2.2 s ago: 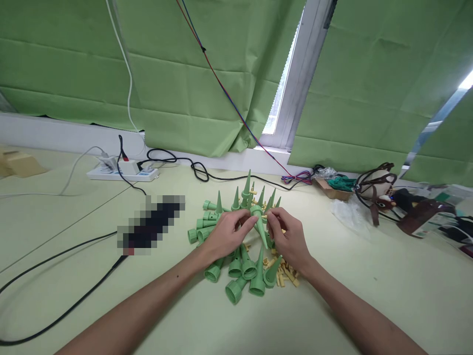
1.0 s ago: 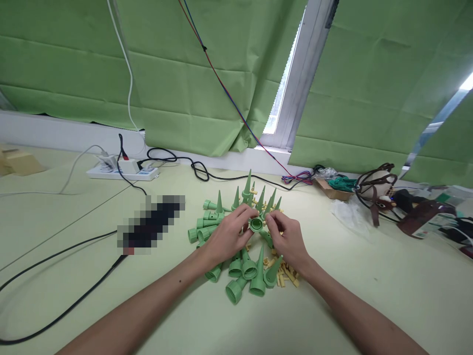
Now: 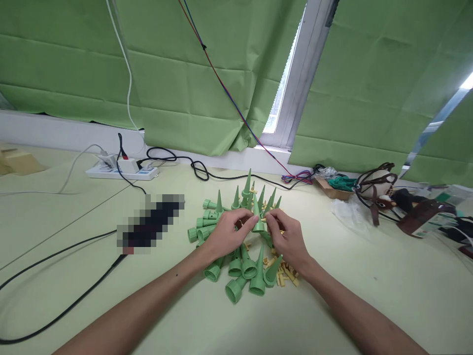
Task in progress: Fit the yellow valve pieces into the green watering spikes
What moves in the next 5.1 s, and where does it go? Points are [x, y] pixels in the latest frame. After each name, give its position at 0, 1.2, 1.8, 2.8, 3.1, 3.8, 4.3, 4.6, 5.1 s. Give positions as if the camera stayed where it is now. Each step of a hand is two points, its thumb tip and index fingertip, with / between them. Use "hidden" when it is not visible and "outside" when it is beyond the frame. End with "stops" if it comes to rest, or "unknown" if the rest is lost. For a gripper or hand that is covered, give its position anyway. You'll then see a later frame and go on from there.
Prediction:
left hand: [259, 216]/[254, 229] [255, 224]/[261, 220] [254, 214]/[250, 228] [262, 226]/[249, 231] [253, 224]/[265, 219] [251, 209]/[246, 227] [258, 217]/[250, 231] [263, 228]/[257, 228] [259, 227]/[264, 221]
right hand: [268, 216]/[266, 225] [265, 215]/[266, 226] [272, 213]/[270, 224] [271, 213]/[272, 226] [269, 216]/[275, 232] [270, 215]/[270, 228] [268, 217]/[270, 230] [268, 215]/[275, 233] [267, 215]/[274, 232]

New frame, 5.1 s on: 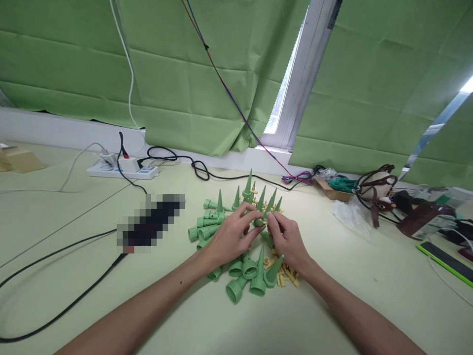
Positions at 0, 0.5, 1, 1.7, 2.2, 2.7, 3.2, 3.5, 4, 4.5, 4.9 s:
left hand: [260, 227]/[265, 221] [255, 214]/[249, 229] [260, 217]/[250, 226] [261, 226]/[258, 218] [256, 227]/[261, 223] [260, 224]/[256, 226] [251, 209]/[248, 233] [253, 211]/[242, 231] [255, 215]/[245, 232] [258, 219]/[251, 230] [261, 224]/[256, 229]
right hand: [268, 215]/[275, 233] [271, 214]/[271, 227] [269, 215]/[267, 224] [269, 215]/[271, 231] [268, 214]/[272, 234] [269, 214]/[273, 232] stops

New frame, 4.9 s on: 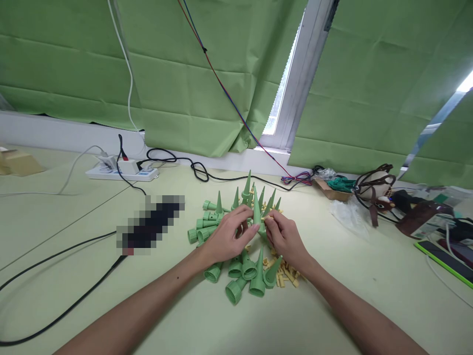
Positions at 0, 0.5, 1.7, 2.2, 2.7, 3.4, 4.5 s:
left hand: [260, 225]/[255, 230] [261, 231]/[260, 225] [257, 215]/[249, 236] [260, 219]/[247, 234] [263, 225]/[253, 231] [257, 226]/[260, 224] [256, 216]/[245, 234]

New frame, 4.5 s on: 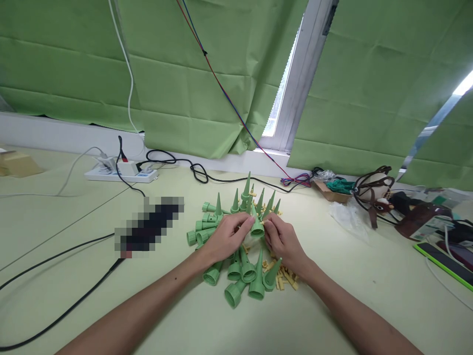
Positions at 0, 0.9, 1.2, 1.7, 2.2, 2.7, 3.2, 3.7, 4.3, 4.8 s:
left hand: [255, 218]/[244, 236] [259, 232]/[260, 231] [260, 228]/[258, 221] [257, 220]/[248, 238] [262, 224]/[252, 232] [263, 231]/[258, 226] [251, 233]/[261, 228] [254, 221]/[254, 224] [258, 222]/[246, 237] [261, 227]/[251, 233]
right hand: [266, 221]/[266, 233] [267, 219]/[273, 238] [269, 216]/[273, 234] [268, 219]/[273, 234] [270, 219]/[271, 233] [270, 220]/[275, 235] [270, 220]/[274, 240] [273, 217]/[277, 236] [265, 223]/[267, 236] [265, 221]/[269, 236]

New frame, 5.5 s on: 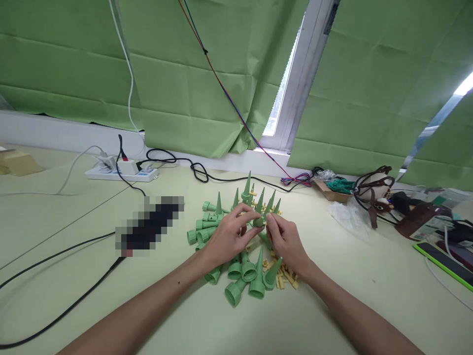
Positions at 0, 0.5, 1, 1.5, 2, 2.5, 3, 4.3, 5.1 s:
left hand: [259, 229]/[262, 221] [260, 219]/[248, 236] [264, 230]/[253, 232] [260, 228]/[260, 222] [255, 213]/[250, 238] [259, 220]/[248, 234] [262, 229]/[254, 234] [263, 222]/[254, 229] [259, 227]/[258, 222]

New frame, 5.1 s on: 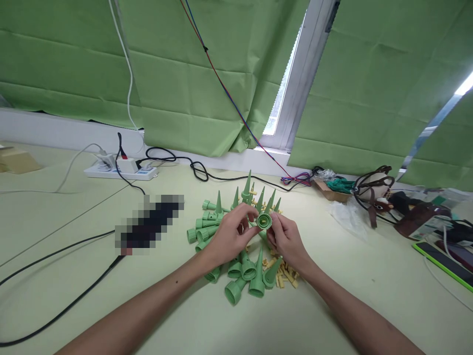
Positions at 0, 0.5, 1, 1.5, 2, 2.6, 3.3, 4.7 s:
green watering spike: [264, 221] [261, 223] [259, 220] [259, 217] [255, 223] [257, 220] [256, 218] [252, 214]
yellow valve piece: hidden hidden [264, 223] [264, 224] [261, 230] [258, 233] [258, 234] [256, 218]
left hand: [259, 226]/[258, 221] [259, 217]/[252, 233] [263, 223]/[257, 230] [260, 224]/[253, 231] [257, 214]/[255, 228] [262, 218]/[259, 232] [262, 221]/[258, 234] [256, 226]/[252, 228]
right hand: [271, 214]/[273, 234] [269, 217]/[271, 233] [266, 218]/[274, 233] [265, 218]/[276, 233] [252, 233]/[271, 241] [253, 236]/[266, 245] [253, 236]/[264, 245] [269, 219]/[268, 225]

